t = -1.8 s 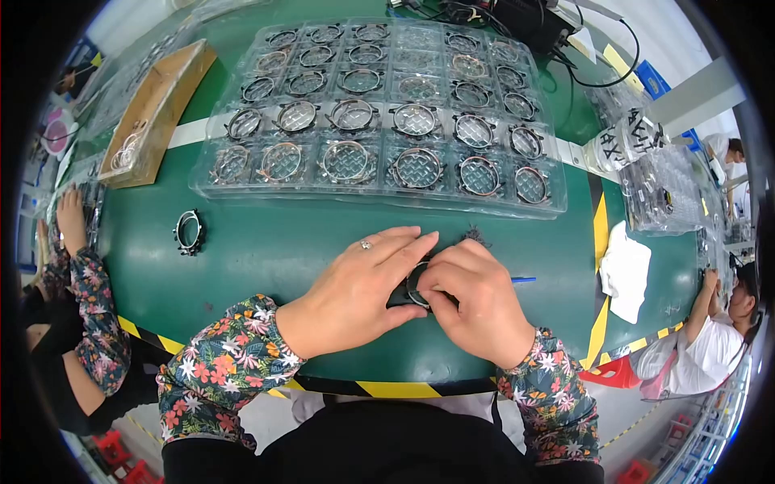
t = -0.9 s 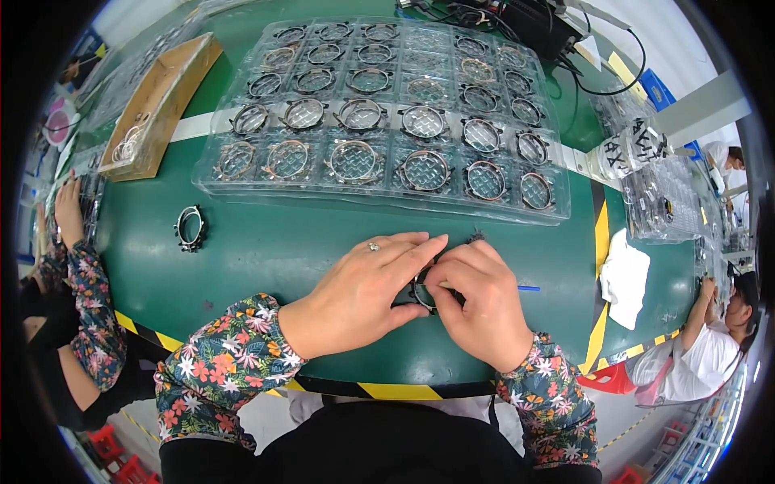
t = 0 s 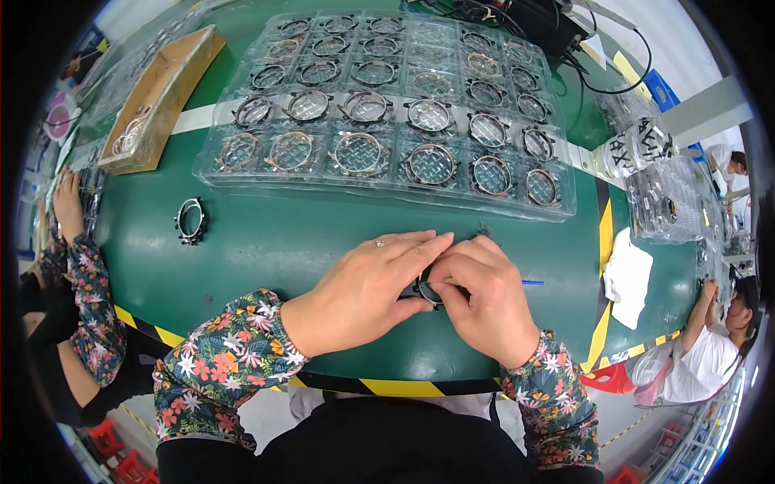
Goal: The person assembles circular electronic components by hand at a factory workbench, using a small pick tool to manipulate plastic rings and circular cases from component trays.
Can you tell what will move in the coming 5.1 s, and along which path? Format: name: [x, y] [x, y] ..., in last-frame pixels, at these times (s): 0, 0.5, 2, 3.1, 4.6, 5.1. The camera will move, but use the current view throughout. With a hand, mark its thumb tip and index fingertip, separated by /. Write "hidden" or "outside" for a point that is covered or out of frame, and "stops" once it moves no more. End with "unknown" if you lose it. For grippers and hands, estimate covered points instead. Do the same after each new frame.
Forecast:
small pick tool: hidden hidden hidden [522, 255] [494, 263] [512, 260]
black and silver ring case: [437, 283] [434, 285] hidden [443, 278] [410, 228] [207, 230]
right hand: [449, 285]/[448, 280] [452, 282]/[449, 278] [454, 287]/[450, 283] [510, 260]/[509, 252] [491, 262]/[494, 236] [504, 252]/[508, 245]

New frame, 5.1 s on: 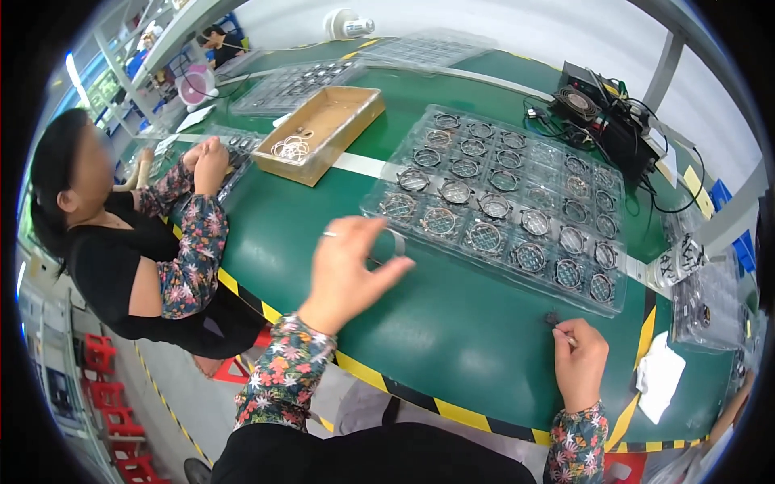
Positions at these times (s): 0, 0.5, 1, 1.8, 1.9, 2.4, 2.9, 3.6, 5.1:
small pick tool: [569, 340] [562, 339] [555, 338] [531, 332] hidden hidden hidden hidden hidden
black and silver ring case: [384, 246] [341, 233] [337, 237] [527, 177] [526, 175] [532, 136] [542, 148] stops
black and silver ring case: [344, 238] [341, 239] [338, 242] [537, 184] [537, 182] [539, 190] stops
black and silver ring case: [567, 273] [567, 273] [567, 273] [567, 273] [567, 273] [567, 273] [567, 273] [565, 270] [573, 205]
left hand: [411, 265]/[393, 225] [358, 248]/[348, 210] [348, 258]/[350, 218] [531, 200]/[540, 167] [532, 197]/[538, 165] [540, 161]/[538, 128] [564, 258]/[565, 245] [546, 284]/[546, 276] [568, 221]/[569, 210]

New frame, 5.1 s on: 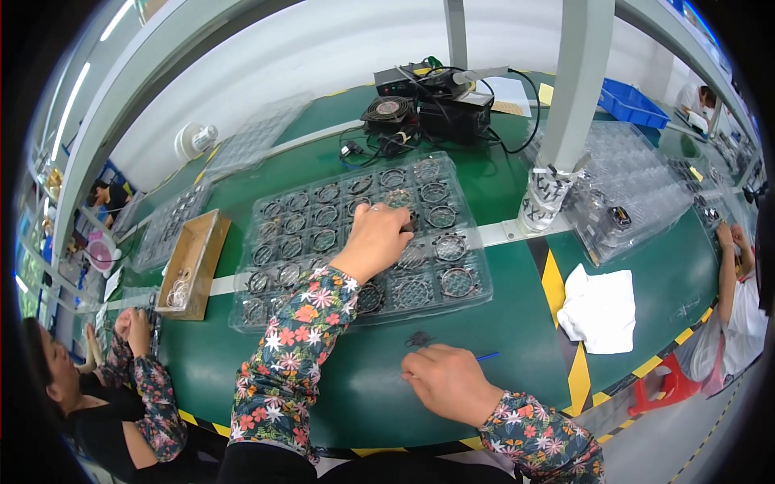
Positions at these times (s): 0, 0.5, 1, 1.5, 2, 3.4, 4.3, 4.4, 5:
black and silver ring case: [406, 220] [375, 176] [383, 178] [390, 175] hidden [343, 337] [355, 357] [359, 352] [359, 360]
black and silver ring case: hidden hidden hidden hidden hidden [354, 340] [366, 356] stops
stack of ring cases: [397, 197] [396, 191] [395, 185] [394, 179] [394, 171] [366, 351] [377, 352] [369, 350] [367, 342]
left hand: [413, 235]/[408, 226] [389, 196]/[382, 183] [388, 194]/[383, 184] [400, 195]/[390, 182] [393, 187]/[395, 176] [351, 349]/[358, 337] [370, 379]/[367, 365] [366, 383]/[368, 368] [372, 385]/[361, 351]

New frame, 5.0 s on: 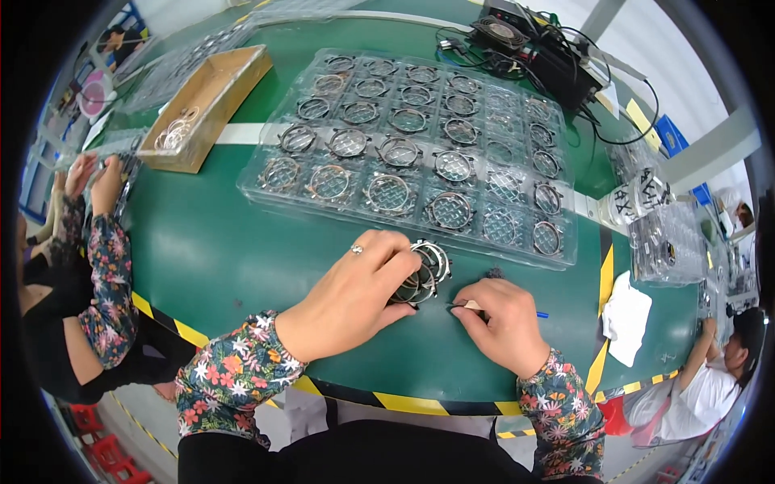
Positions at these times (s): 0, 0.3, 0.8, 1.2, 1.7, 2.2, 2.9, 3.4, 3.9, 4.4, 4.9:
small pick tool: [467, 305] [470, 307] [479, 304] [474, 318] [463, 320] [460, 324] [463, 326] [462, 330] [454, 336] [458, 328] [461, 328]
black and silver ring case: [409, 280] [409, 282] [427, 346] [425, 342] [425, 341] [423, 342] [423, 339] [422, 339] [430, 305] [500, 220] [504, 223]
black and silver ring case: [414, 276] [415, 276] [379, 267] [379, 267] [379, 267] [379, 267] [379, 267] [379, 267] [378, 272] [378, 276] [377, 280]
left hand: [409, 313]/[421, 270] [412, 308]/[420, 256] [425, 382]/[459, 329] [414, 371]/[432, 316] [414, 370]/[431, 322] [414, 370]/[431, 323] [416, 374]/[435, 317] [420, 372]/[428, 315] [429, 329]/[443, 283] [496, 228]/[501, 190] [380, 302]/[385, 246]
right hand: [463, 310]/[468, 304] [468, 311]/[470, 305] [477, 308]/[477, 294] [473, 320]/[474, 313] [466, 326]/[465, 317] [463, 330]/[466, 323] [465, 331]/[467, 325] [465, 334]/[466, 328] [465, 338]/[468, 333] [468, 331]/[473, 329] [469, 331]/[471, 327]

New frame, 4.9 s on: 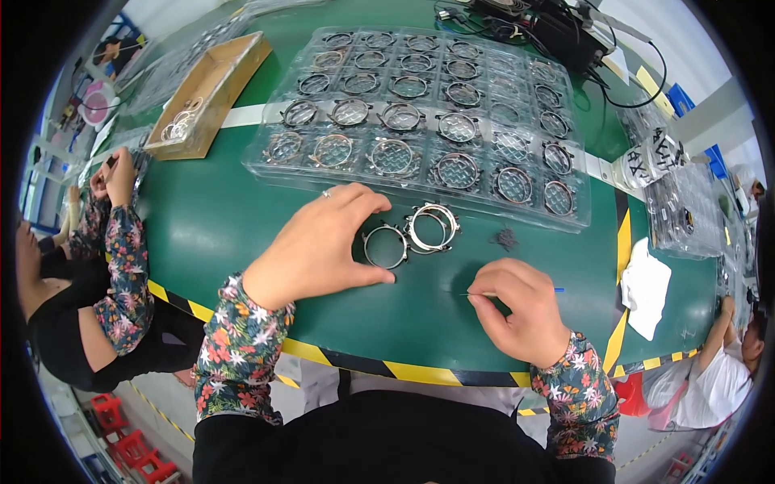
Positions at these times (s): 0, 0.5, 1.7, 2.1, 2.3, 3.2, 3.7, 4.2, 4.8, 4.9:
small pick tool: [472, 294] [472, 294] [449, 306] [477, 285] [458, 301] hidden hidden hidden hidden hidden
black and silver ring case: [385, 247] [394, 276] [434, 322] [431, 313] [433, 313] [443, 315] stops
left hand: [390, 270]/[392, 213] [407, 306]/[388, 253] [432, 355]/[426, 303] [420, 347]/[453, 301] [421, 342]/[451, 291] [433, 344]/[451, 292] [435, 344]/[454, 292] stops
right hand: [481, 298]/[482, 293] [479, 297]/[480, 292] [468, 313]/[468, 307] [493, 289]/[494, 281] [476, 304]/[476, 297] [456, 311]/[452, 304] [455, 314]/[451, 311] [454, 317]/[450, 312] stops

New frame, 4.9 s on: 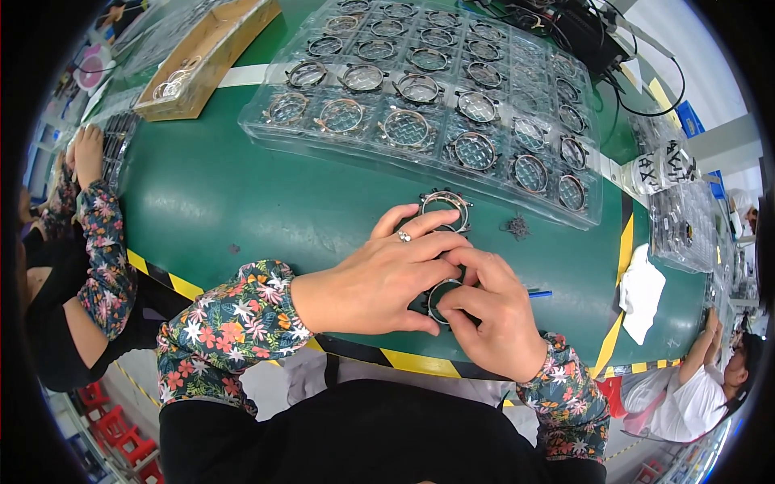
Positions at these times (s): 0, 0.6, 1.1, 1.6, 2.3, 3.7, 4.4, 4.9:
right hand: [455, 312]/[452, 305] [455, 310]/[452, 303] [455, 303]/[452, 297] [455, 307]/[453, 301] [455, 306]/[454, 301] [489, 281]/[489, 273] [494, 277]/[495, 270] [495, 270]/[496, 264]

